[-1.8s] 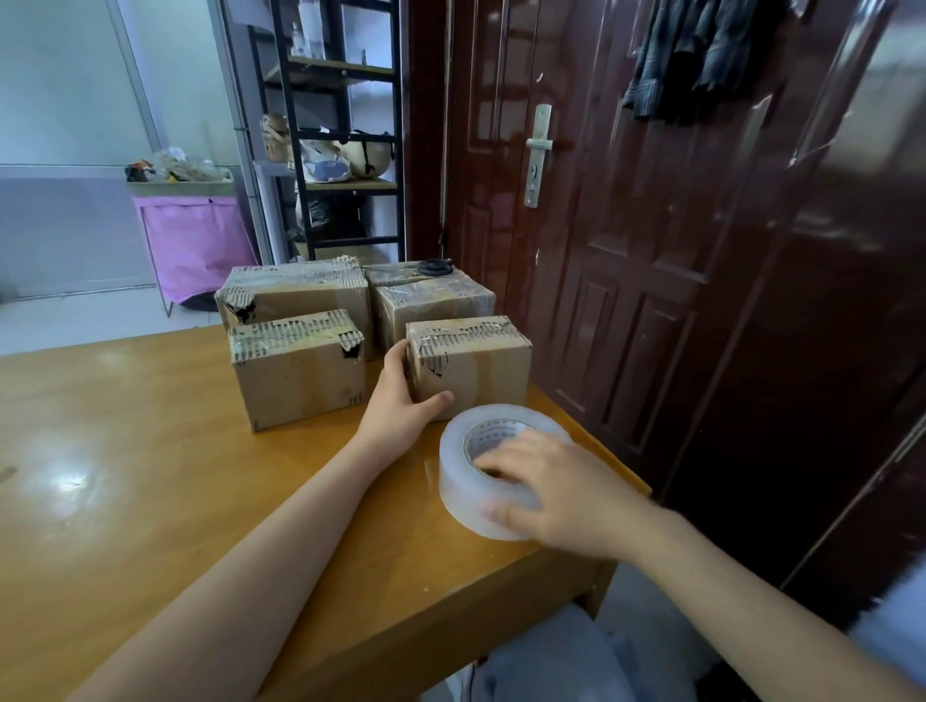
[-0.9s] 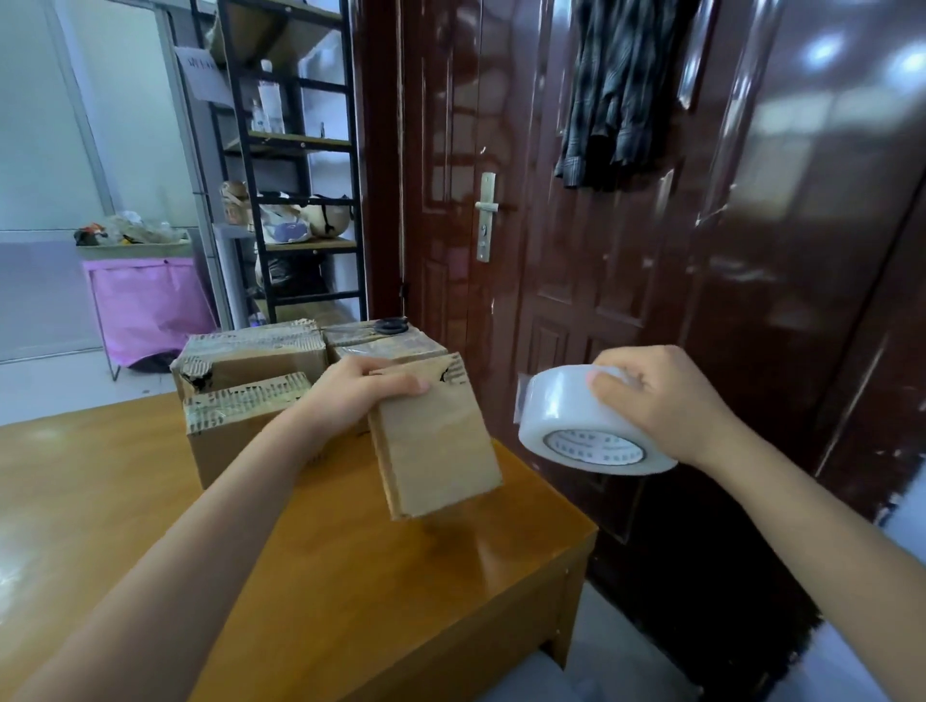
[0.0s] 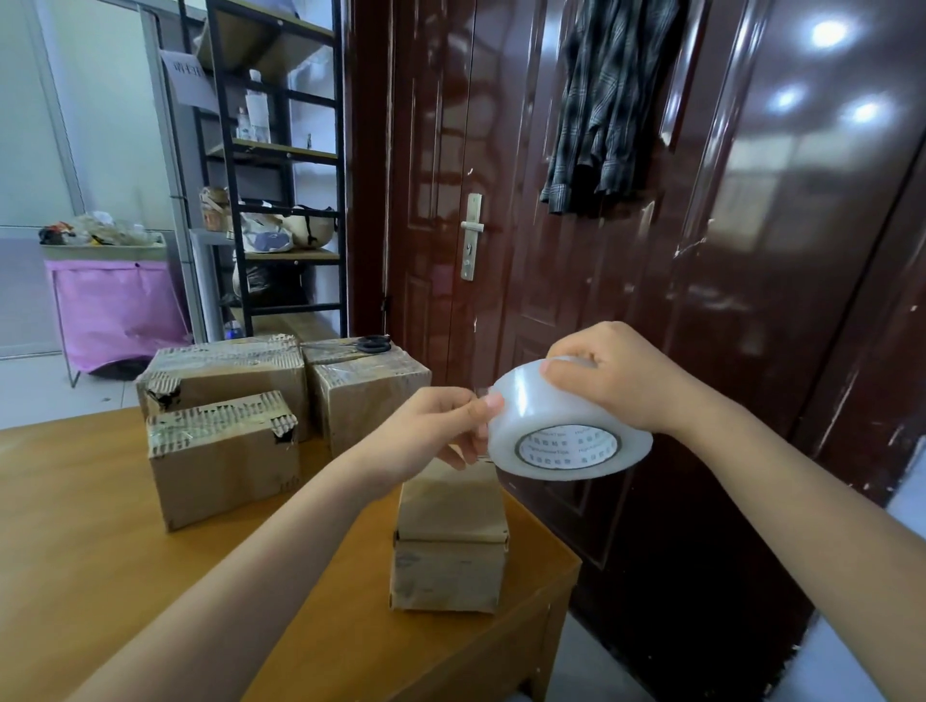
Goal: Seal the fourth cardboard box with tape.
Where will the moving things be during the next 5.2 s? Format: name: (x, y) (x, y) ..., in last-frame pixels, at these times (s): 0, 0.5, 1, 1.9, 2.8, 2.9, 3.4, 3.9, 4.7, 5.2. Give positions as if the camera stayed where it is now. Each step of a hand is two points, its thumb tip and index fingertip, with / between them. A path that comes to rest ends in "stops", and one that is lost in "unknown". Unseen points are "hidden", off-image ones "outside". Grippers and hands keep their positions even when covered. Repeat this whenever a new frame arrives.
small cardboard box: (450, 536) (450, 536) (450, 536) (450, 536) (450, 536) (450, 536) (454, 530) (455, 500) (431, 511) (444, 517)
roll of clear packing tape: (567, 424) (533, 398) (507, 345) (576, 452) (553, 477) (553, 478) (549, 478) (543, 397) (454, 388) (470, 401)
left hand: (504, 393)/(487, 442) (455, 367)/(451, 389) (431, 356)/(428, 373) (370, 425)/(359, 441) (372, 470)/(361, 491) (388, 476)/(378, 505) (419, 501)/(394, 485) (452, 412)/(440, 423) (463, 527)/(453, 473) (464, 525)/(457, 477)
right hand: (544, 366)/(588, 385) (532, 323)/(515, 326) (530, 347)/(570, 286) (603, 428)/(569, 381) (580, 462)/(530, 421) (576, 464)/(528, 421) (578, 467)/(526, 425) (539, 351)/(493, 341) (469, 396)/(466, 325) (502, 398)/(455, 330)

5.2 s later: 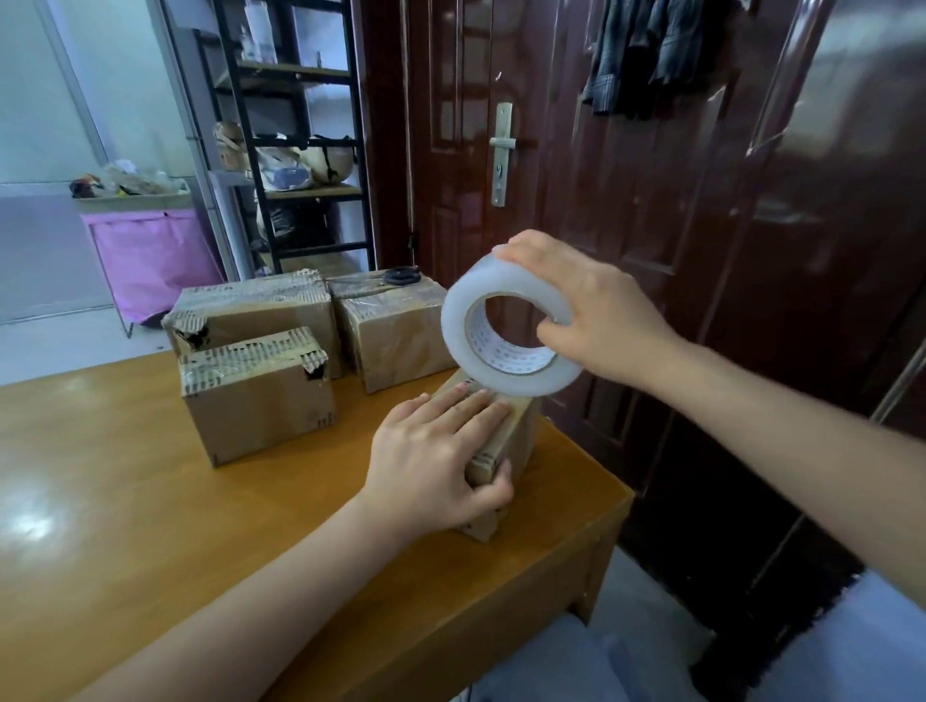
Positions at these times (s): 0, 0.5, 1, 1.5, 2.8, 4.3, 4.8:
small cardboard box: (489, 452) (497, 442) (465, 434) (456, 441) (430, 420) (437, 432) (452, 437)
roll of clear packing tape: (512, 327) (710, 511) (610, 453) (579, 451) (432, 305) (574, 447) (577, 405)
left hand: (509, 459)/(500, 410) (512, 460)/(504, 408) (418, 393)/(435, 380) (457, 396)/(466, 387) (457, 419)/(438, 394) (399, 367)/(416, 369) (471, 405)/(438, 396)
right hand: (549, 322)/(493, 245) (708, 457)/(608, 436) (612, 411)/(530, 389) (573, 404)/(495, 387) (443, 326)/(458, 255) (568, 424)/(487, 398) (566, 380)/(468, 332)

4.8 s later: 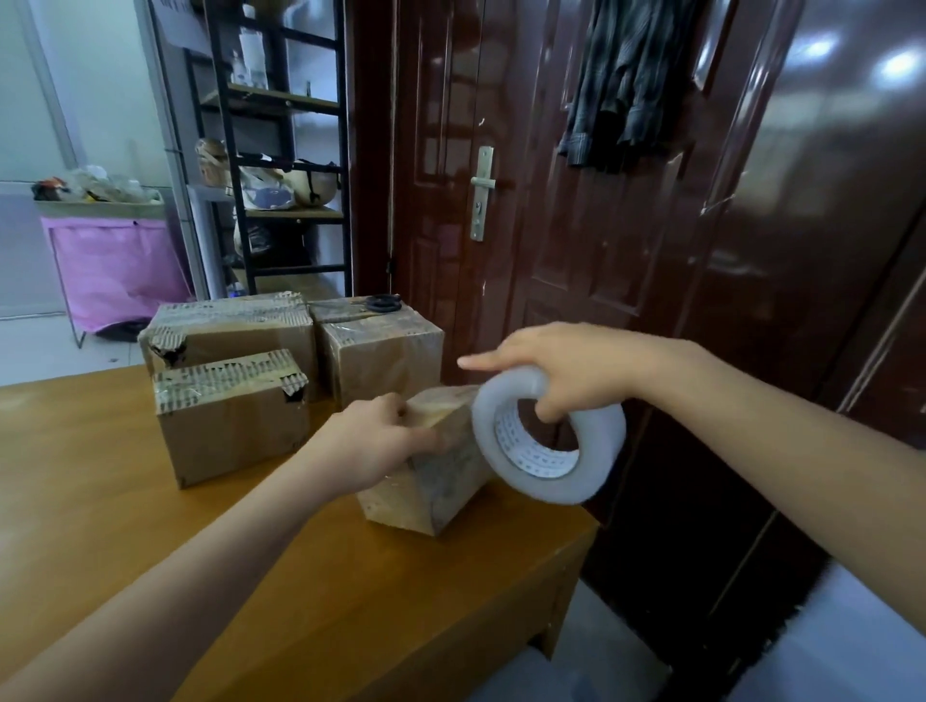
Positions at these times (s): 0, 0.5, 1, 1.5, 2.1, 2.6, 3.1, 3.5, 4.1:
small cardboard box: (430, 463) (412, 466) (430, 452) (427, 460) (428, 445) (411, 436) (399, 454) (416, 462) (402, 445)
roll of clear packing tape: (548, 436) (462, 349) (428, 344) (433, 340) (632, 513) (569, 506) (524, 489) (539, 468) (459, 355)
left hand: (449, 432)/(416, 423) (434, 412)/(435, 406) (440, 440)/(427, 395) (430, 440)/(395, 424) (443, 430)/(421, 389) (410, 385)/(401, 395) (396, 394)/(405, 384) (442, 447)/(414, 388) (386, 388)/(396, 363)
right hand: (539, 412)/(449, 362) (411, 263)/(405, 272) (436, 303)/(420, 269) (442, 364)/(457, 288) (625, 494)/(539, 446) (562, 491)/(500, 447) (507, 461)/(456, 426) (517, 442)/(457, 390) (430, 265)/(427, 284)

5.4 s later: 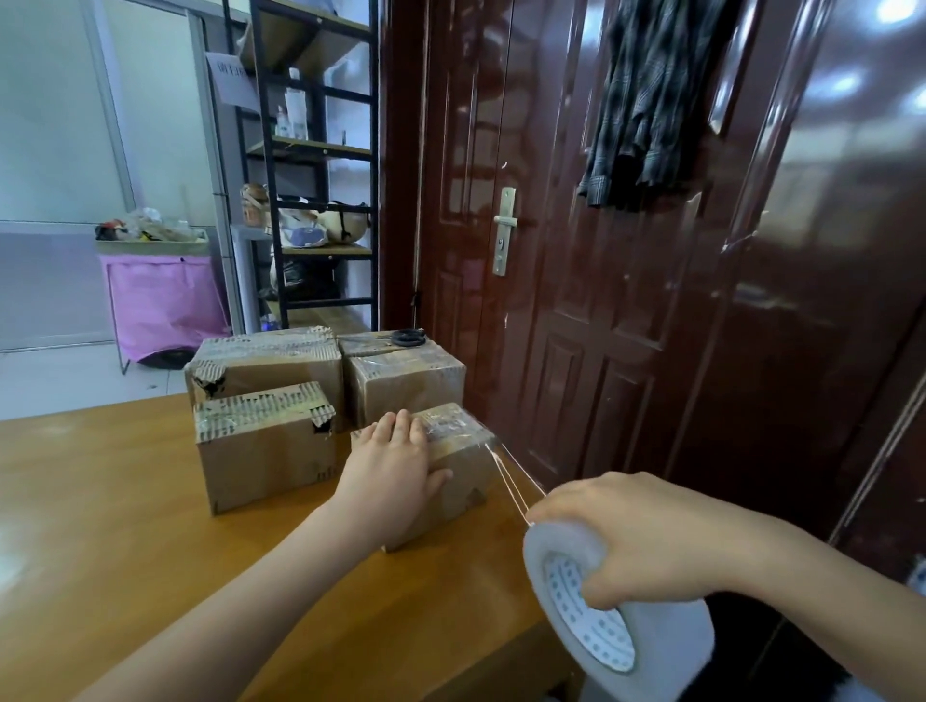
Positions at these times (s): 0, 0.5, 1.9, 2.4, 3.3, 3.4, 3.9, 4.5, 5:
small cardboard box: (437, 470) (429, 472) (416, 497) (420, 497) (437, 472) (438, 473) (432, 488) (429, 509) (423, 499)
roll of clear packing tape: (615, 608) (595, 564) (465, 388) (452, 379) (619, 602) (651, 646) (635, 611) (586, 572) (562, 496)
left hand: (450, 461)/(420, 405) (442, 428)/(414, 428) (433, 451)/(426, 418) (433, 467)/(422, 403) (445, 458)/(417, 399) (448, 459)/(420, 401) (445, 434)/(419, 411) (430, 443)/(441, 436) (448, 456)/(433, 464)
right hand: (584, 589)/(529, 532) (559, 544)/(495, 481) (430, 284)/(447, 315) (439, 416)/(480, 351) (621, 578)/(532, 494) (638, 613)/(534, 541) (610, 584)/(520, 519) (542, 532)/(486, 509) (543, 475)/(471, 439)

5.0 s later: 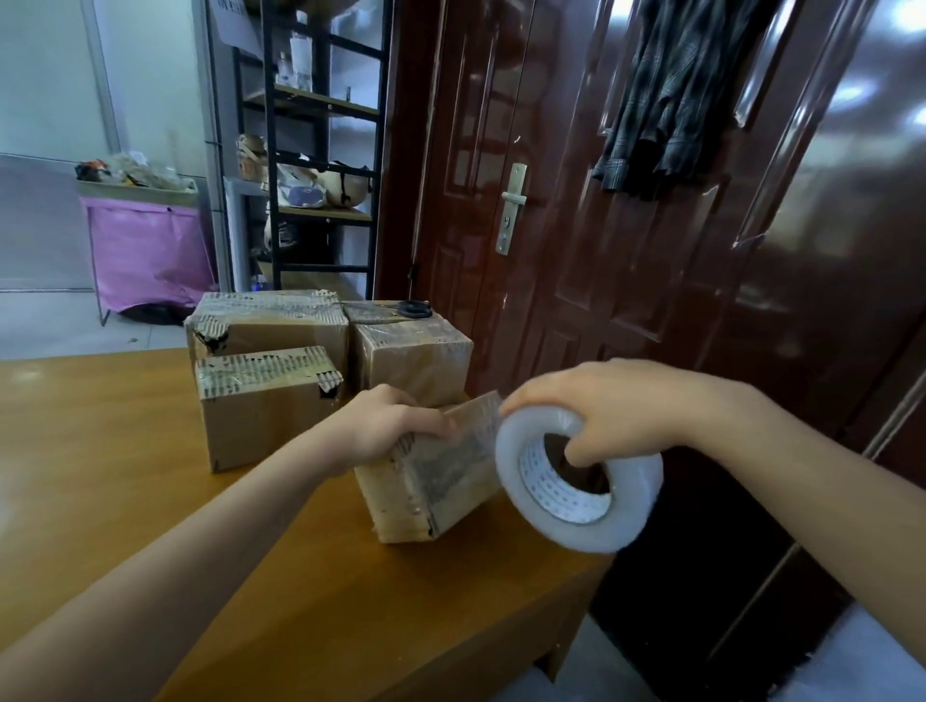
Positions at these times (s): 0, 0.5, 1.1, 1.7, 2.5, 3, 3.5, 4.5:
small cardboard box: (434, 470) (404, 471) (421, 466) (422, 473) (436, 458) (435, 462) (425, 475) (435, 464)
roll of clear packing tape: (577, 476) (477, 365) (484, 366) (488, 373) (623, 575) (585, 513) (553, 489) (550, 411)
left hand: (465, 430)/(443, 437) (406, 394)/(413, 400) (449, 443)/(415, 363) (463, 450)/(428, 361) (469, 440)/(443, 380) (465, 411)/(450, 422) (482, 431)/(447, 413) (476, 422)/(463, 419)
right hand: (559, 454)/(487, 414) (470, 318)/(456, 280) (487, 388)/(534, 335) (501, 390)/(500, 295) (606, 559)/(528, 495) (572, 500)/(506, 447) (546, 474)/(481, 419) (506, 372)/(492, 342)

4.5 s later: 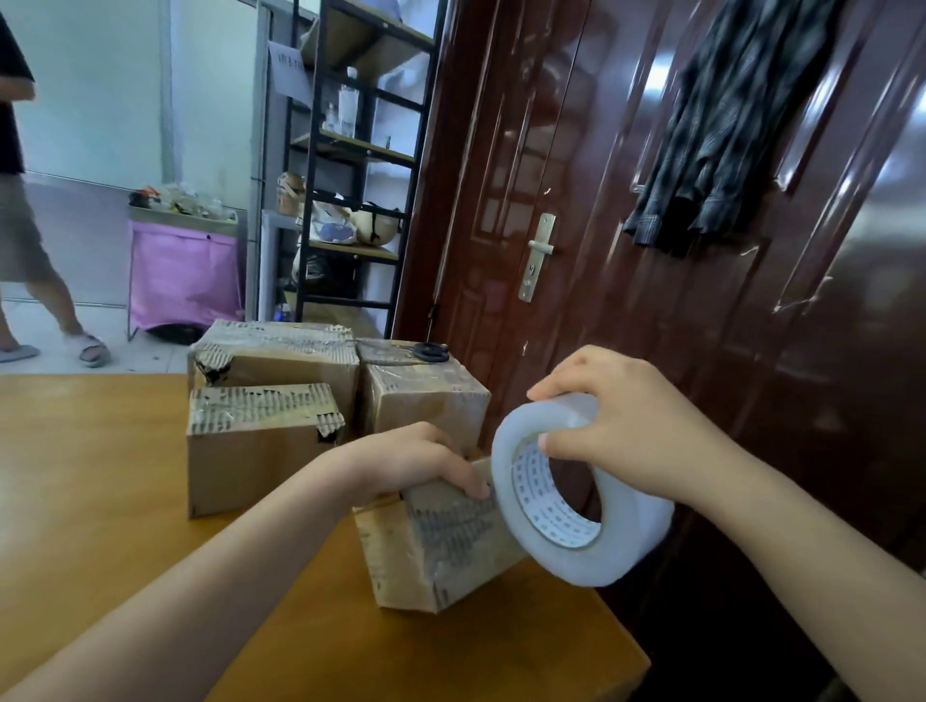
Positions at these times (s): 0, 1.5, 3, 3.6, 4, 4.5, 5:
small cardboard box: (438, 536) (440, 521) (435, 512) (415, 523) (418, 535) (424, 532) (433, 521)
roll of clear packing tape: (579, 489) (475, 408) (593, 630) (554, 497) (537, 479) (539, 472) (580, 611)
left hand: (489, 491)/(475, 484) (459, 494)/(426, 410) (465, 507)/(442, 419) (452, 441)/(453, 441) (478, 519)/(477, 432) (472, 508)/(471, 434) (478, 505)/(475, 432)
right hand: (528, 438)/(514, 400) (485, 403)/(469, 324) (569, 580)/(501, 529) (488, 398)/(481, 372) (556, 466)/(572, 398) (547, 492)/(576, 403) (571, 587)/(509, 486)

